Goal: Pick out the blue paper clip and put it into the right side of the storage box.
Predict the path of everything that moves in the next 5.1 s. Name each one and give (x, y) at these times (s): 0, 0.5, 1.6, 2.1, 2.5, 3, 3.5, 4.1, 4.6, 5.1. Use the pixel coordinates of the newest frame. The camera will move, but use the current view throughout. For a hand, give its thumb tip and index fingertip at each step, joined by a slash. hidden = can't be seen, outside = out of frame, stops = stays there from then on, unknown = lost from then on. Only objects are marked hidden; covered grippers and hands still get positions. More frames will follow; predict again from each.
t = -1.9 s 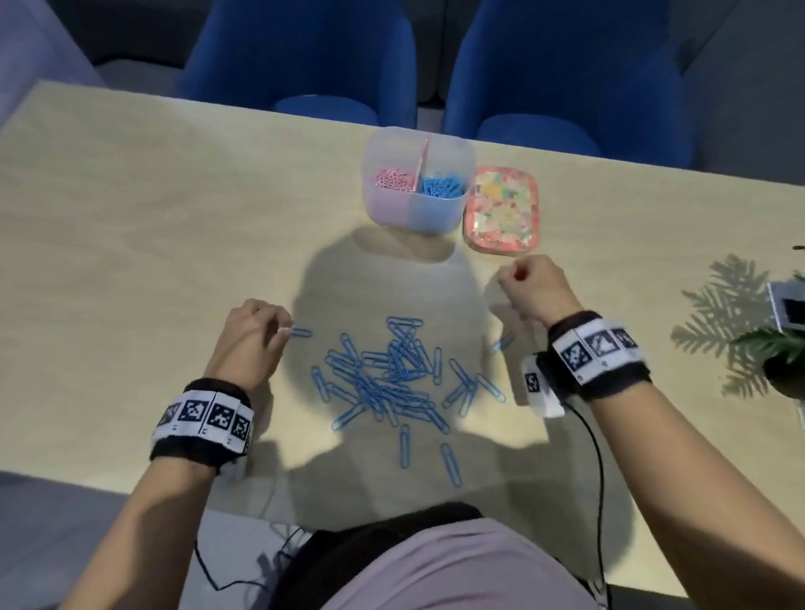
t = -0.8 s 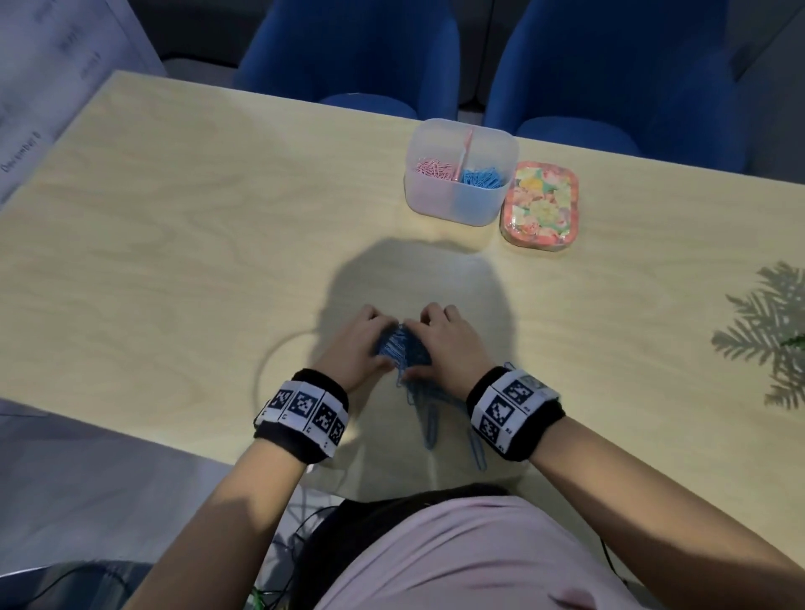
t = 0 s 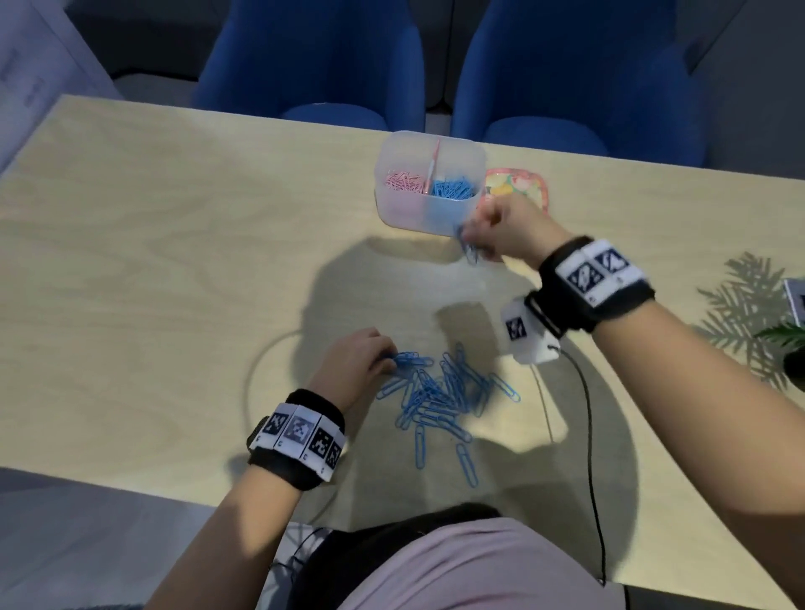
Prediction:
pile of blue paper clips: (440, 394) (440, 394) (446, 391) (435, 397) (429, 393) (454, 387) (454, 387) (454, 387) (454, 387) (450, 377)
bunch of blue paper clips: (402, 360) (435, 279) hidden hidden hidden hidden hidden hidden hidden hidden
bunch of blue paper clips: hidden hidden hidden hidden hidden (485, 322) (480, 157) hidden hidden hidden
bunch of blue paper clips: hidden hidden hidden hidden hidden (416, 369) (426, 333) (471, 164) hidden hidden
left hand: (394, 360)/(393, 353) (431, 278)/(427, 276) (440, 384)/(440, 357) (418, 463)/(429, 354) (426, 398)/(425, 378) (420, 378)/(421, 366) (428, 336)/(426, 327) (467, 167)/(461, 160) (439, 239)/(434, 242) (421, 384)/(416, 363)
right hand: (466, 235)/(467, 243) (470, 157)/(464, 156) (469, 398)/(467, 373) (425, 434)/(455, 345) (453, 404)/(442, 384) (478, 324)/(472, 317) (471, 168)/(479, 165) (517, 226)/(512, 230) (508, 422)/(520, 409) (457, 404)/(481, 383)

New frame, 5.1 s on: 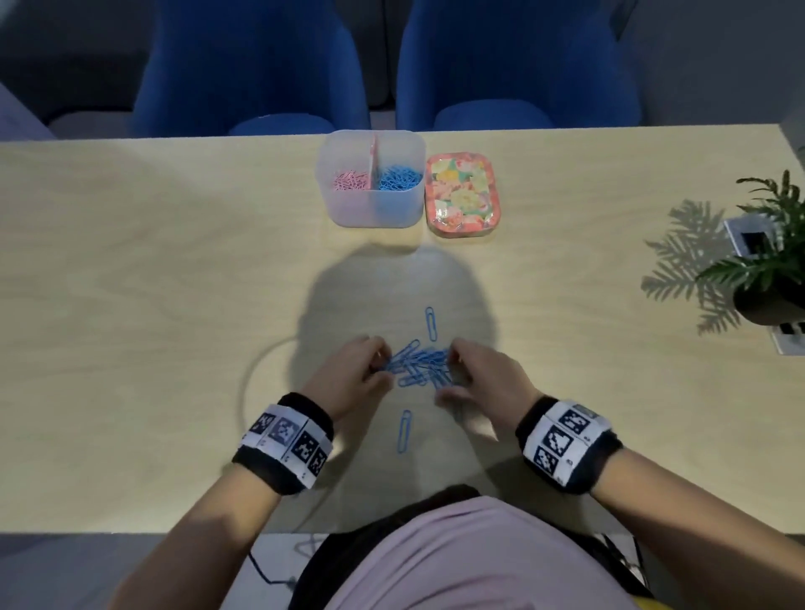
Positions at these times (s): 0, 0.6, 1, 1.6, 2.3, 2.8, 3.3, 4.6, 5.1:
pile of blue paper clips: (421, 365) (413, 370) (420, 371) (417, 364) (433, 371) (433, 371) (433, 371) (448, 362) (467, 372)
bunch of blue paper clips: hidden hidden hidden (430, 358) (409, 154) hidden hidden hidden hidden
bunch of blue paper clips: hidden hidden hidden (401, 359) (379, 316) (397, 153) hidden hidden hidden
left hand: (395, 377)/(387, 357) (416, 390)/(396, 350) (407, 392)/(409, 342) (401, 363)/(404, 349) (379, 322)/(380, 313) (400, 168)/(395, 166) (424, 309)/(400, 288) (408, 367)/(382, 358) (413, 356)/(412, 356)
right hand: (432, 391)/(453, 365) (434, 361)/(422, 338) (429, 402)/(428, 339) (431, 360)/(431, 357) (395, 171)/(412, 165) (486, 224)/(461, 224) (462, 351)/(458, 343) (457, 362)/(454, 360) (465, 372)/(470, 371)

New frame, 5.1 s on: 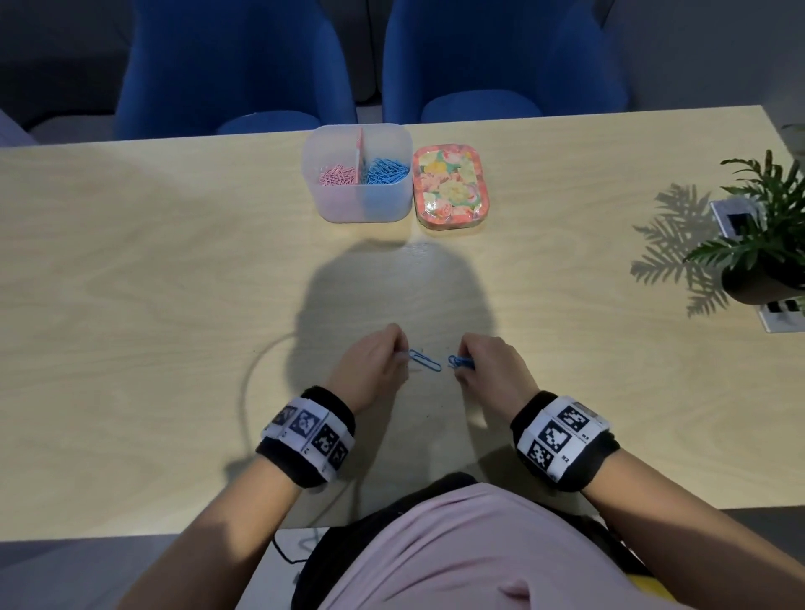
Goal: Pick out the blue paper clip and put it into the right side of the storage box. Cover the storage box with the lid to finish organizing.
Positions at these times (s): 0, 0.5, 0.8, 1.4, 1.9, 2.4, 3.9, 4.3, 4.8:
pile of blue paper clips: (460, 362) (508, 345) (469, 361) (472, 226) hidden hidden hidden hidden hidden
blue paper clip: (424, 360) (429, 363) (424, 329) (380, 221) (343, 128) hidden hidden (337, 145) hidden
left hand: (407, 349)/(406, 348) (429, 356)/(425, 346) (422, 328)/(418, 324) (372, 126)/(370, 138) (307, 159)/(325, 169) (310, 170)/(302, 157) (336, 163)/(335, 161) (332, 162)/(333, 168) (346, 116)/(347, 133)
right hand: (459, 362)/(464, 361) (475, 339)/(497, 362) (459, 374)/(475, 372) (463, 232)/(457, 239) (376, 124)/(379, 147) (453, 187)/(481, 181) (453, 207)/(480, 182) (454, 208)/(480, 181) (448, 205)/(488, 178)

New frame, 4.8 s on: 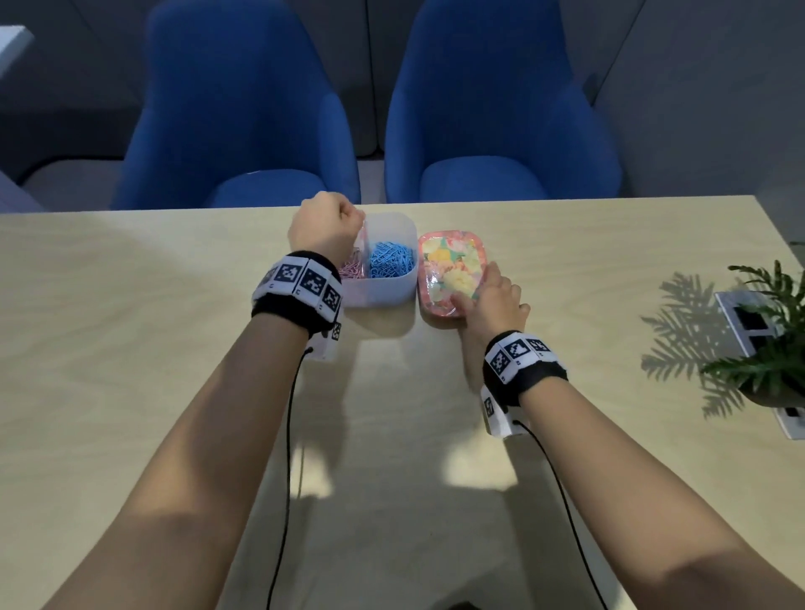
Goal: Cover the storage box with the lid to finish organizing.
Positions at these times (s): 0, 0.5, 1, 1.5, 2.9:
translucent divided storage box: (374, 260) (371, 265) (386, 296) (389, 323) (404, 321)
pink floral lid: (452, 270) (458, 264) (421, 241) (385, 296) (401, 294)
left hand: (352, 209)/(352, 223) (318, 246)/(325, 232) (331, 279)/(327, 263) (333, 259)/(350, 262) (348, 269)/(361, 267)
right hand: (452, 291)/(493, 264) (423, 304)/(492, 265) (434, 299)/(439, 219) (416, 346)/(386, 258) (444, 255)/(429, 258)

